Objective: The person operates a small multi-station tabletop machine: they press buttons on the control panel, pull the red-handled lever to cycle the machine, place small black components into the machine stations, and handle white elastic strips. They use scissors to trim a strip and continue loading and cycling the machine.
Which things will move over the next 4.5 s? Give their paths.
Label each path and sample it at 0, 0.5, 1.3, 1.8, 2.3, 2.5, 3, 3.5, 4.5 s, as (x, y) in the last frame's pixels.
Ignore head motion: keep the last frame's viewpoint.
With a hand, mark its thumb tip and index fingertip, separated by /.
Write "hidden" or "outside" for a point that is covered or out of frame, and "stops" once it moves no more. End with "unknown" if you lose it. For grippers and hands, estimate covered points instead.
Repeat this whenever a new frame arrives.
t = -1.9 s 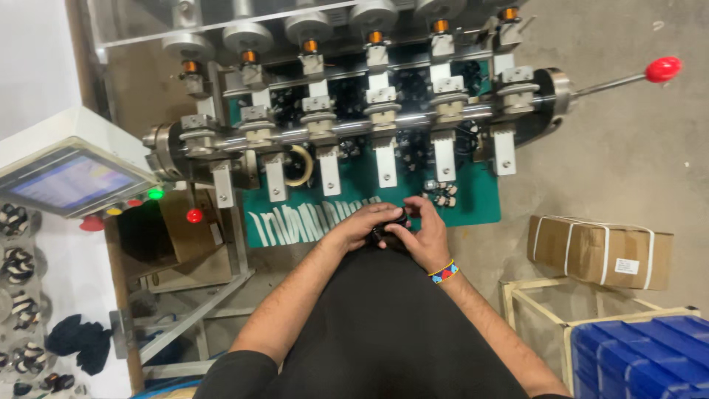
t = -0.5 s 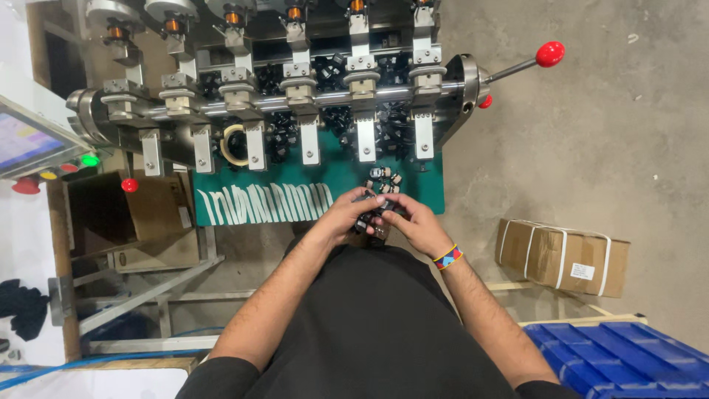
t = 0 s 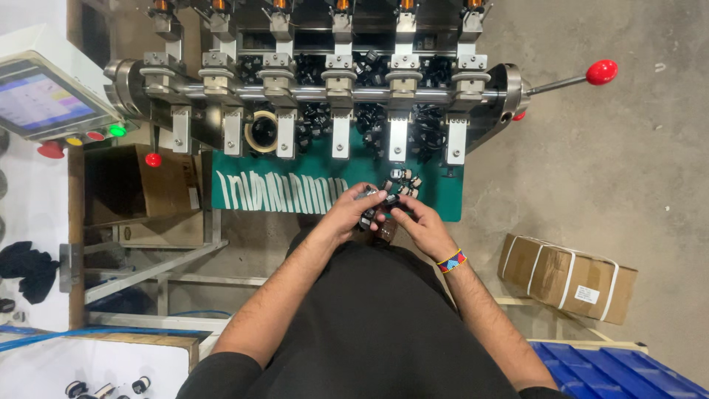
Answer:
black plastic bobbin: (392, 201) (396, 172) stops
black plastic bobbin: hidden hidden hidden (328, 207) (338, 189) (343, 181) (360, 171) stops
black plastic bobbin: hidden hidden hidden hidden hidden hidden (296, 195) (301, 176) (306, 169)
black plastic bobbin: hidden hidden hidden hidden hidden hidden hidden (251, 206) (225, 171)
left hand: (381, 192)/(379, 195) (354, 186)/(356, 187) (319, 197)/(310, 187) (305, 195)/(318, 181) (289, 192)/(300, 188) (278, 198)/(285, 197) (260, 180)/(271, 194) (246, 197)/(258, 198) (208, 191)/(227, 195)
right hand: (396, 211)/(393, 199) (400, 174)/(398, 171) (362, 171)/(359, 172) (313, 208)/(312, 197) (315, 190)/(319, 185) (320, 175)/(324, 174) (268, 199)/(274, 190) (271, 173)/(276, 172) (226, 166)/(227, 169)

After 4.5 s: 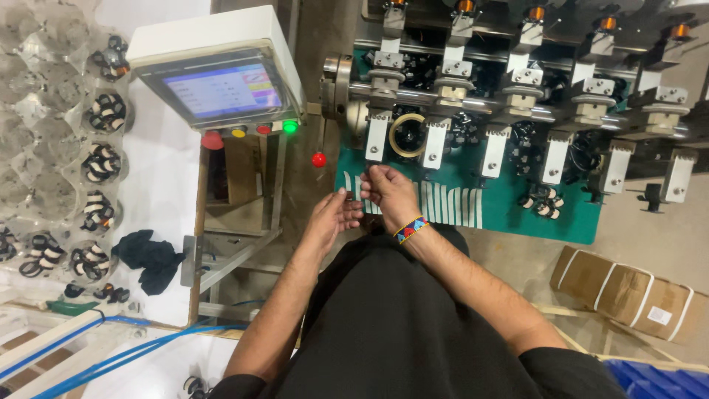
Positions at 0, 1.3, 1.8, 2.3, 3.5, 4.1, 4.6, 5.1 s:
black cloth: (148, 259) (148, 259) (148, 259) (148, 259) (148, 259) (320, 258) (267, 274) (276, 278)
bunch of taped coils: (543, 202) (535, 197) (537, 193) (475, 228) outside hidden hidden hidden
left hand: (340, 191)/(352, 196) (367, 259)/(357, 264) (374, 297)/(368, 303) (370, 292)/(365, 296) (212, 253)/(186, 247) (314, 278)/(296, 245) (230, 313)/(270, 245) (249, 323)/(289, 274)
right hand: (374, 169)/(368, 171) (511, 204)/(524, 183) (517, 201)/(522, 181) (475, 205)/(455, 206) (282, 296)/(268, 279) (317, 253)/(309, 227) (260, 307)/(256, 263) (261, 255)/(271, 260)

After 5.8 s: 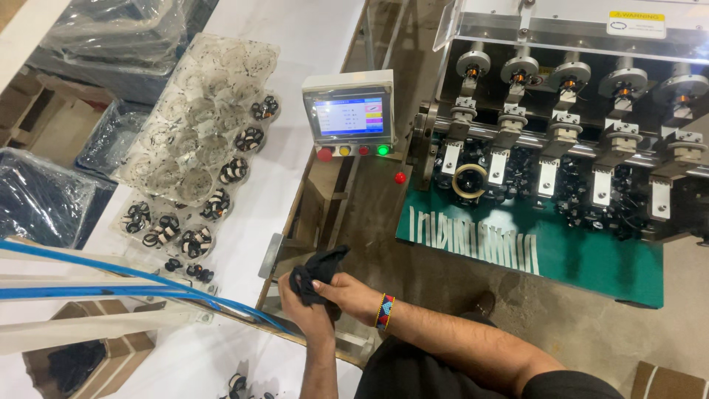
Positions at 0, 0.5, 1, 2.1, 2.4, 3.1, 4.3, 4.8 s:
black cloth: (317, 277) (304, 276) (230, 224) stops
short red-knobbed lever: (400, 177) (400, 177) (400, 177) (402, 163) (394, 170) (396, 169) (415, 171) (411, 174)
left hand: (305, 275)/(304, 270) (270, 262)/(291, 260) (232, 219)/(224, 229) (384, 162)/(387, 182) (382, 170)/(379, 190) (383, 174)/(386, 189) (376, 152)/(384, 156) (366, 156)/(378, 156)
right hand: (315, 282)/(318, 302) (315, 292)/(330, 286) (500, 308)/(508, 290) unknown

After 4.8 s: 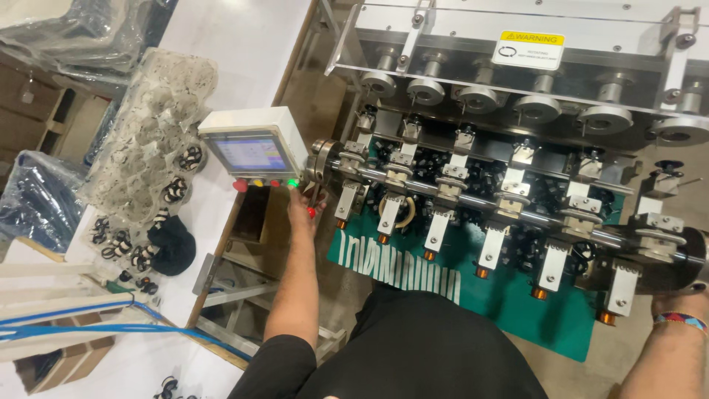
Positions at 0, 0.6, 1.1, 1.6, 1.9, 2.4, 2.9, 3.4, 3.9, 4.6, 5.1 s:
roll of cream tape: (397, 211) (397, 211) (397, 211) (397, 211) (397, 211) (397, 211) (404, 209) (441, 298) (485, 353) stops
white tape strip: hidden hidden hidden hidden hidden hidden hidden hidden (491, 329) (502, 317) (502, 317)
left hand: (289, 181)/(309, 177) (292, 180)/(309, 177) (293, 194)/(310, 195) (368, 319)/(362, 340) (351, 306)/(355, 307) (335, 307)/(331, 307) (333, 279)/(332, 274) (431, 302)/(427, 287) (494, 317)/(490, 306) (496, 310)/(497, 290) (495, 305)/(489, 297)
right hand: (681, 244)/(671, 241) (679, 242)/(672, 240) (682, 248)/(676, 244) (502, 322)/(505, 315) (472, 284)/(473, 276) (417, 241)/(417, 219) (413, 232)/(409, 220) (429, 311)/(440, 302) (491, 345)/(475, 354) (473, 341)/(467, 348) (487, 340)/(471, 344)

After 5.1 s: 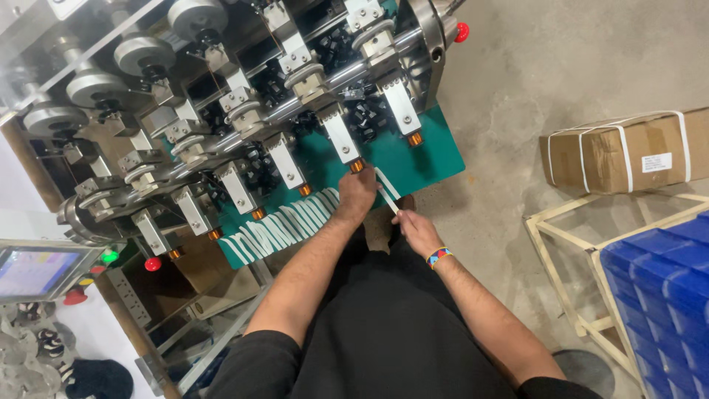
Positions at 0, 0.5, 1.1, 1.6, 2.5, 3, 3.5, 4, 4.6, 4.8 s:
roll of cream tape: (402, 222) (386, 234) (389, 224) (389, 222) (379, 228) (376, 229) (370, 239) (377, 232) (418, 209) (430, 213)
left hand: (381, 178)/(372, 177) (384, 228)/(371, 216) (369, 195)/(351, 177) (365, 184)/(354, 178) (355, 194)/(341, 177) (352, 194)/(341, 190) (362, 237)/(352, 232) (353, 202)/(342, 183) (382, 223)/(386, 196) (391, 233)/(388, 206)
right hand: (397, 210)/(393, 221) (377, 236)/(380, 230) (380, 218)/(385, 228) (383, 212)/(381, 224) (367, 218)/(374, 230) (371, 219)/(369, 232) (359, 246)/(363, 236) (369, 223)/(377, 234) (399, 202)/(405, 192) (411, 224)/(415, 209)

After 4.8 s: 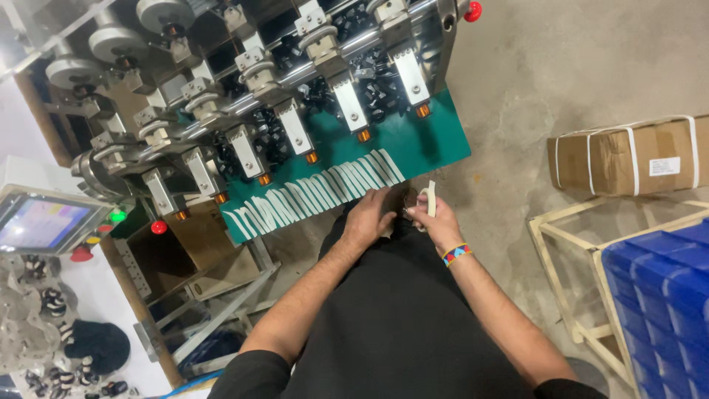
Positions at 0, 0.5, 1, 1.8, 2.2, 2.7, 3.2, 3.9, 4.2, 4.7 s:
roll of cream tape: (431, 199) (401, 192) (277, 148) (238, 143) (238, 143) (238, 143) (238, 143) hidden hidden hidden
black-handled scissors: hidden hidden hidden hidden hidden hidden (425, 158) (420, 151) (483, 143) outside
left hand: (392, 217)/(390, 190) (321, 230)/(319, 229) (288, 277)/(286, 276) (268, 317)/(267, 317) (306, 256)/(317, 247) (330, 280)/(332, 283) (353, 212)/(352, 206) (355, 182)/(356, 179) (227, 263)/(231, 283) (274, 104)/(284, 106)
right hand: (412, 210)/(417, 197) (391, 204)/(398, 184) (293, 173)/(281, 162) (474, 280)/(481, 273) (422, 159)/(425, 143) (428, 97)/(422, 73) (412, 155)/(402, 148) (419, 154)/(408, 141) (484, 147)/(474, 126) outside

